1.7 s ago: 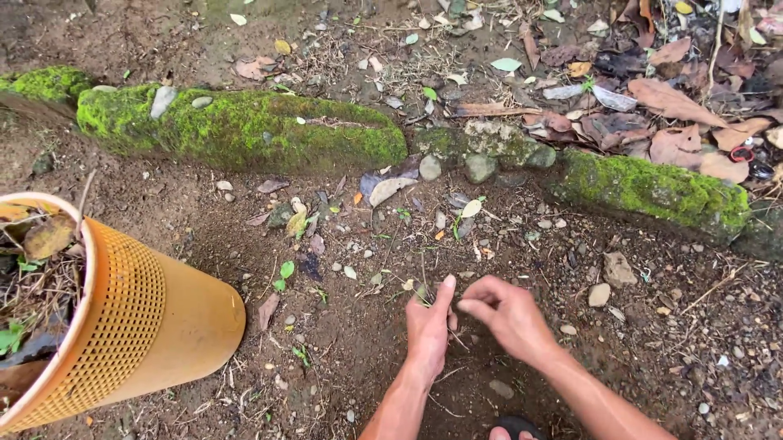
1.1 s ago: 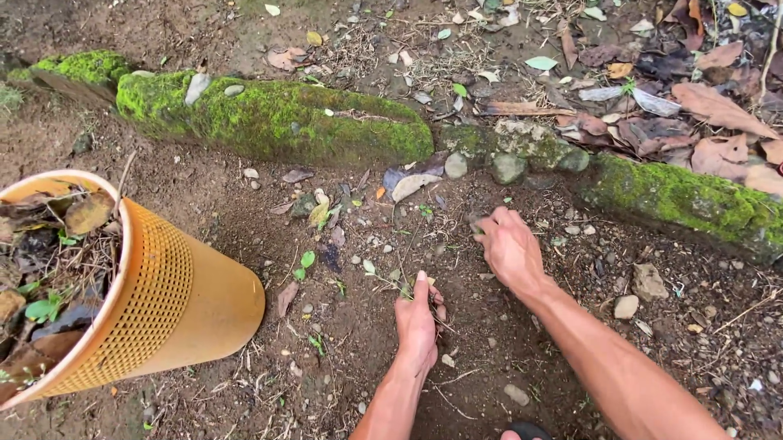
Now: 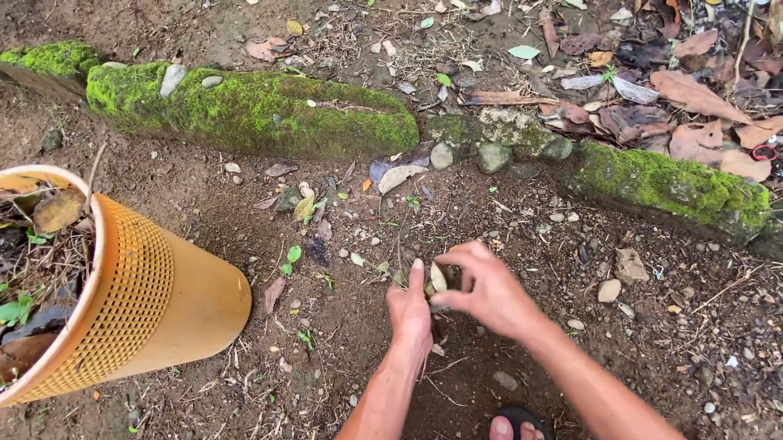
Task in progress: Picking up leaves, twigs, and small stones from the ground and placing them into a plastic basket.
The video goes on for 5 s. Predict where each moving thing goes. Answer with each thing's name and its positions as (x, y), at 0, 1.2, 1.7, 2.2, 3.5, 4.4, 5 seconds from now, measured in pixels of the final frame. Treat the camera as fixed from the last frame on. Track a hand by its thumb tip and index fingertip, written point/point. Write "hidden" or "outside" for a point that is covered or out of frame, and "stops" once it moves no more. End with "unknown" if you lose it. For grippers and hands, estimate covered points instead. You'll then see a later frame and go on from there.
bunch of twigs and leaves: (422, 284) (424, 292) (429, 291) (407, 281) (379, 285) (368, 294) (366, 290)
left hand: (414, 262)/(427, 269) (420, 302)/(415, 291) (421, 307)/(416, 300) (408, 277)/(421, 283) (380, 268)/(390, 282) (370, 273)/(381, 284) (361, 267)/(371, 281)
right hand: (437, 298)/(436, 267) (485, 264)/(486, 259) (484, 270)/(483, 265) (423, 305)/(418, 294) (424, 277)/(423, 267) (410, 276)/(410, 272) (427, 243)/(432, 204)

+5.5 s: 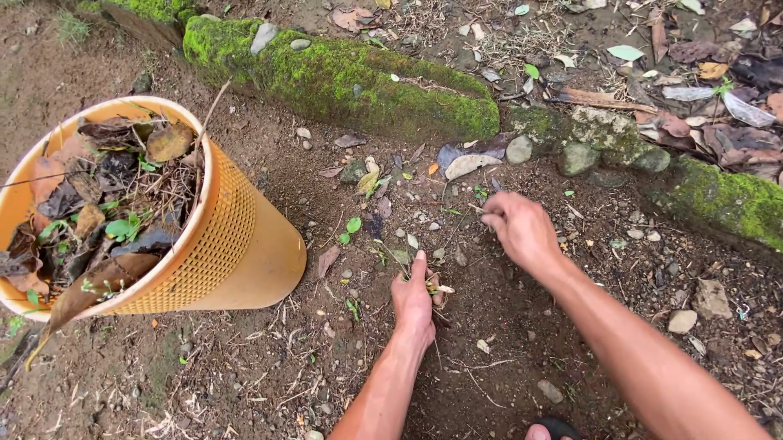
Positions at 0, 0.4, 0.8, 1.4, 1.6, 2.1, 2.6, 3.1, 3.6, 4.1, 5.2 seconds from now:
bunch of twigs and leaves: (421, 276) (414, 272) (413, 272) (414, 272) (424, 273) (416, 287) (421, 318) (393, 240) (365, 253) (405, 278) (381, 289)
pale curved dry leaf: (469, 164) (469, 164) (469, 164) (462, 220) (434, 270) (444, 327) (439, 354) (421, 281) (386, 287) (420, 319) hidden
blue-grey leaf: (449, 155) (449, 155) (449, 155) (458, 211) (436, 259) hidden hidden hidden hidden hidden hidden
left hand: (420, 254)/(427, 271) (418, 253)/(425, 268) (414, 251)/(421, 265) (410, 251)/(418, 266) (412, 253)/(427, 261) (407, 263)/(410, 271) (414, 282)/(415, 285) (395, 210)/(393, 212) (364, 224)/(364, 230) (408, 247)/(412, 260) (383, 257)/(387, 268)
right hand: (485, 216)/(487, 213) (477, 209)/(482, 214) (475, 193)/(475, 189) (473, 228)/(470, 233) (440, 283)/(440, 279) (462, 223)/(463, 207) (432, 304)/(429, 298) (461, 237)/(446, 216) (465, 269)/(450, 250) (408, 267)/(409, 263) (383, 282)/(381, 280)

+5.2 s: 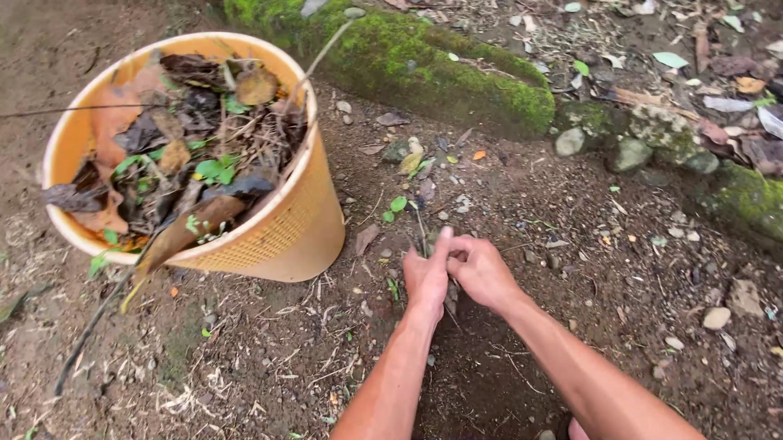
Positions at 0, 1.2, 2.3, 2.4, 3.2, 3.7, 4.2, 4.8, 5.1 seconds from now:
bunch of twigs and leaves: (438, 266) (394, 264) (394, 271) (393, 270) (378, 269) (405, 269) (370, 258) (373, 274) (374, 256)
left hand: (446, 234)/(445, 247) (399, 240)/(403, 253) (405, 255)/(403, 261) (408, 257)/(405, 265) (398, 259)/(391, 265) (411, 284)/(406, 279) (387, 258)/(377, 240) (384, 285)/(364, 278) (391, 270)/(382, 267)
right hand: (443, 259)/(439, 257) (443, 251)/(444, 244) (432, 243)/(432, 237) (436, 242)/(435, 243) (434, 246)/(431, 246) (433, 254)/(437, 253) (408, 252)/(409, 249) (402, 251)/(400, 243) (419, 251)/(419, 242)

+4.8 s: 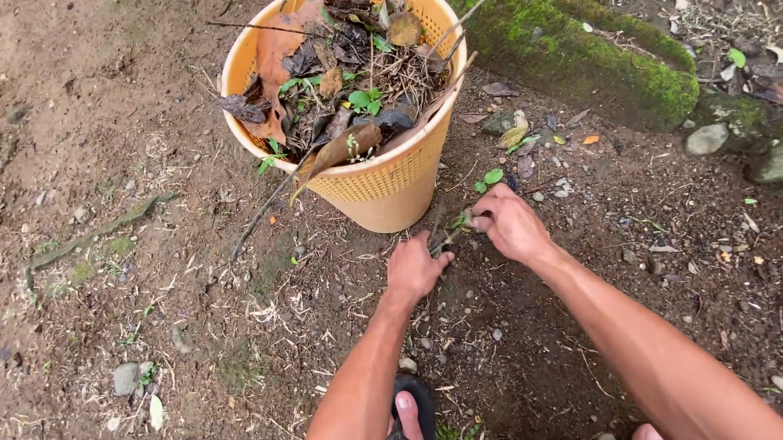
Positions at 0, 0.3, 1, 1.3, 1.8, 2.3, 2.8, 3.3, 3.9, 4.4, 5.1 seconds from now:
bunch of twigs and leaves: (440, 242) (444, 225) (453, 233) (457, 232) (440, 230) (449, 228) (499, 153) outside hidden hidden hidden
black decayed leaf: (510, 182) (510, 182) (519, 178) (522, 176) (488, 223) (456, 267) hidden hidden hidden hidden hidden
green round-leaved sprig: (489, 180) (489, 180) (489, 180) (489, 180) (467, 191) (447, 204) (519, 154) outside hidden hidden hidden
left hand: (450, 255)/(431, 244) (460, 241)/(450, 237) (462, 210)/(461, 218) (469, 209)/(467, 217) (447, 209)/(446, 215) (452, 205)/(435, 203) (512, 144)/(501, 150) outside (378, 142)/(364, 76) (367, 156)/(364, 76) (300, 181)/(330, 147)
right hand: (475, 224)/(474, 216) (493, 227)/(494, 219) (501, 207)/(498, 193) (508, 207)/(508, 198) (476, 197)/(471, 190) (470, 207)/(459, 203) (521, 169)/(512, 159) outside (400, 131)/(405, 129) (382, 133)/(392, 130) (385, 167)/(386, 155)

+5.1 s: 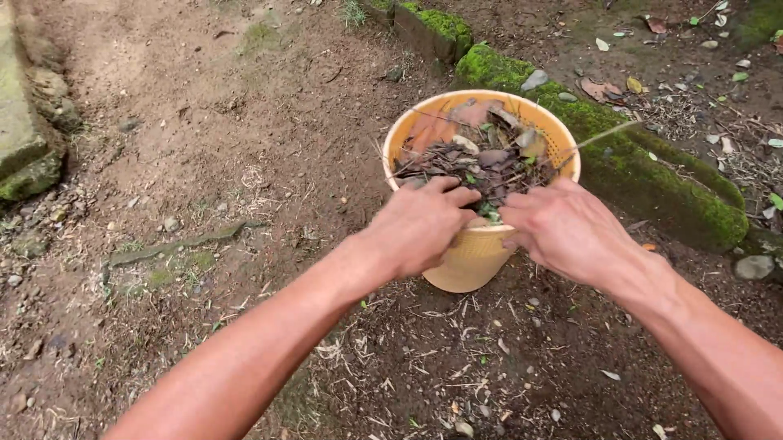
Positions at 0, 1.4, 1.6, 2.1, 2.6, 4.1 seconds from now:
orange plastic basket: (477, 186) (254, 178) stops
small handful of leaf scraps: hidden hidden hidden hidden (541, 228) (509, 236)
left hand: (440, 237)/(471, 215) (470, 195)/(463, 178) (508, 222)/(525, 205) (574, 241)/(558, 252) (552, 222)/(543, 221) (523, 231)/(524, 232)
right hand: (516, 241)/(520, 232) (564, 197)/(546, 192) (605, 215)/(591, 208) (592, 226)/(602, 204) (591, 232)/(596, 229) (586, 223)/(588, 223)

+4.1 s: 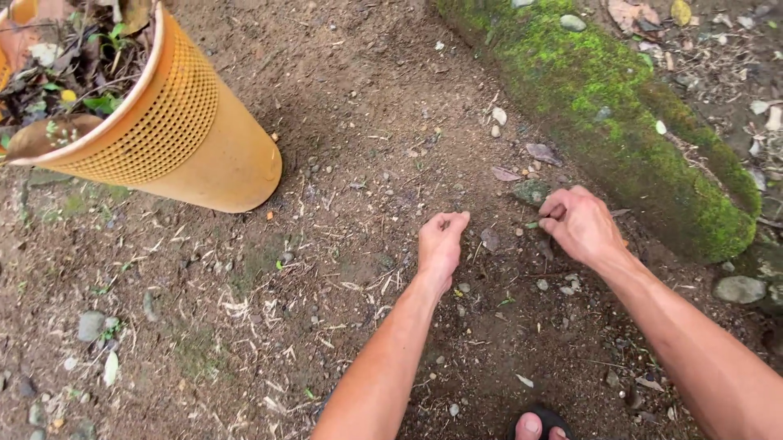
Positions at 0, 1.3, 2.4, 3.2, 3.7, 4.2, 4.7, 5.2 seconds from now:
small handful of leaf scraps: (445, 225) (494, 264) (466, 270) (501, 255) (504, 255) (484, 260) (508, 267) (465, 252)
left hand: (462, 221)/(466, 222) (494, 248)/(503, 262) (476, 268)/(481, 252) (504, 234)/(511, 249) (512, 230)/(520, 253) (491, 242)/(494, 265) (506, 235)/(521, 255) (468, 227)/(474, 248)
right hand: (544, 221)/(550, 220) (540, 269)/(535, 257) (549, 227)/(555, 228) (615, 232)/(611, 235) (519, 270)/(513, 258) (560, 230)/(562, 222) (516, 271)/(520, 263) (534, 275)/(538, 267)

